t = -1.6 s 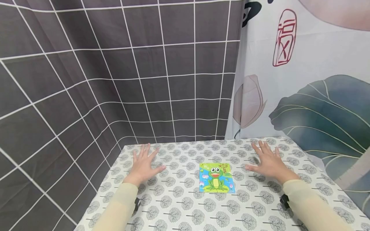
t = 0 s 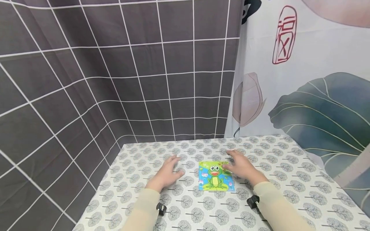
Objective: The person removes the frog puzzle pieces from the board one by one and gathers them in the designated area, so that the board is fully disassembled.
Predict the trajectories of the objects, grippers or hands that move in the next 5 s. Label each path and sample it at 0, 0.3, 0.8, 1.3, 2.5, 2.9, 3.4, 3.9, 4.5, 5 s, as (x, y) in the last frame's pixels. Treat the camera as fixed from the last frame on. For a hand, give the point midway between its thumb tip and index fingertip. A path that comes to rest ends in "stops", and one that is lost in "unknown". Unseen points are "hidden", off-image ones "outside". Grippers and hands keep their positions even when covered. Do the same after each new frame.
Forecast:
green and blue corner puzzle piece: (204, 166) (204, 166) (204, 166) (204, 166) (204, 166) (204, 165) (204, 165) (205, 165) (209, 162) (217, 163)
left hand: (185, 166) (193, 169) (203, 175) (207, 180) (208, 184) (209, 185) unknown
right hand: (227, 158) (222, 162) (216, 165) (211, 167) (211, 169) (211, 168) (211, 168) (211, 166) (215, 163) (224, 163)

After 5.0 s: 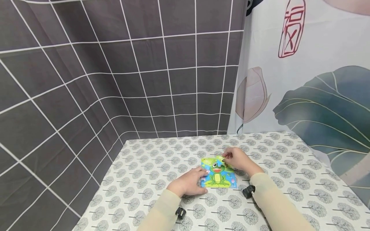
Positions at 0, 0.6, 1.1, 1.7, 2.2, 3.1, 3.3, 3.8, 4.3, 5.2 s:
green and blue corner puzzle piece: (219, 160) (228, 161) (234, 162) (240, 164) stops
right hand: (226, 160) (234, 160) (241, 161) (247, 163) (247, 163) (238, 159) (233, 159) (226, 163) (222, 164) (222, 166)

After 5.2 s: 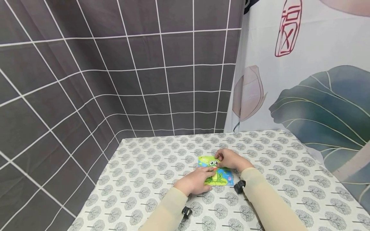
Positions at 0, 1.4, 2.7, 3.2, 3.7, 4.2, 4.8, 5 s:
frog eyes puzzle piece: (213, 162) (214, 162) (216, 160) (222, 160) (235, 158) (247, 159) (252, 161) (252, 161)
right hand: (219, 164) (220, 162) (222, 160) (229, 159) (243, 158) (256, 160) (259, 162) (260, 162)

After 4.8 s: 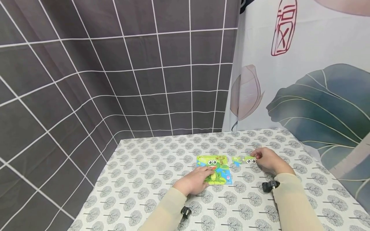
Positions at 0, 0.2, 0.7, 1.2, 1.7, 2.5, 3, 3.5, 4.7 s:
green corner puzzle piece with branch pattern: (222, 160) (222, 160) (222, 160) (222, 160) (222, 160) (222, 160) (222, 160) (223, 159) (237, 157)
left hand: (215, 178) (215, 178) (215, 179) (220, 179) (224, 179) stops
right hand: (257, 161) (258, 161) (255, 156) (244, 155) (235, 158) (225, 163) (225, 163) (226, 162) (241, 160)

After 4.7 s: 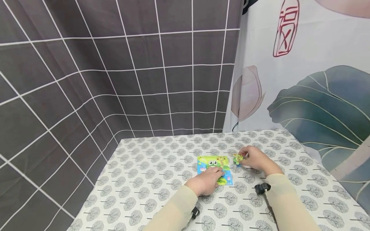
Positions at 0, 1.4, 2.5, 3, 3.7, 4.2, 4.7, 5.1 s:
green corner puzzle piece with branch pattern: (238, 158) (258, 160) (263, 161) stops
left hand: (225, 180) (225, 180) (225, 181) (216, 182) (206, 186) stops
right hand: (242, 160) (264, 162) (263, 157) (240, 157) (212, 168) stops

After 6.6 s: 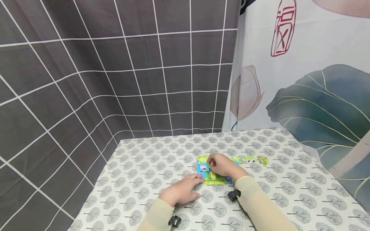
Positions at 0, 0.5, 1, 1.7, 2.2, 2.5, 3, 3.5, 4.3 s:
blue puzzle piece with pink lotus: (204, 167) (207, 165) (218, 165) (229, 167) (235, 169) (238, 170) stops
right hand: (212, 167) (215, 166) (226, 165) (237, 169) (244, 168) (247, 170) (247, 171) (247, 172) (236, 168)

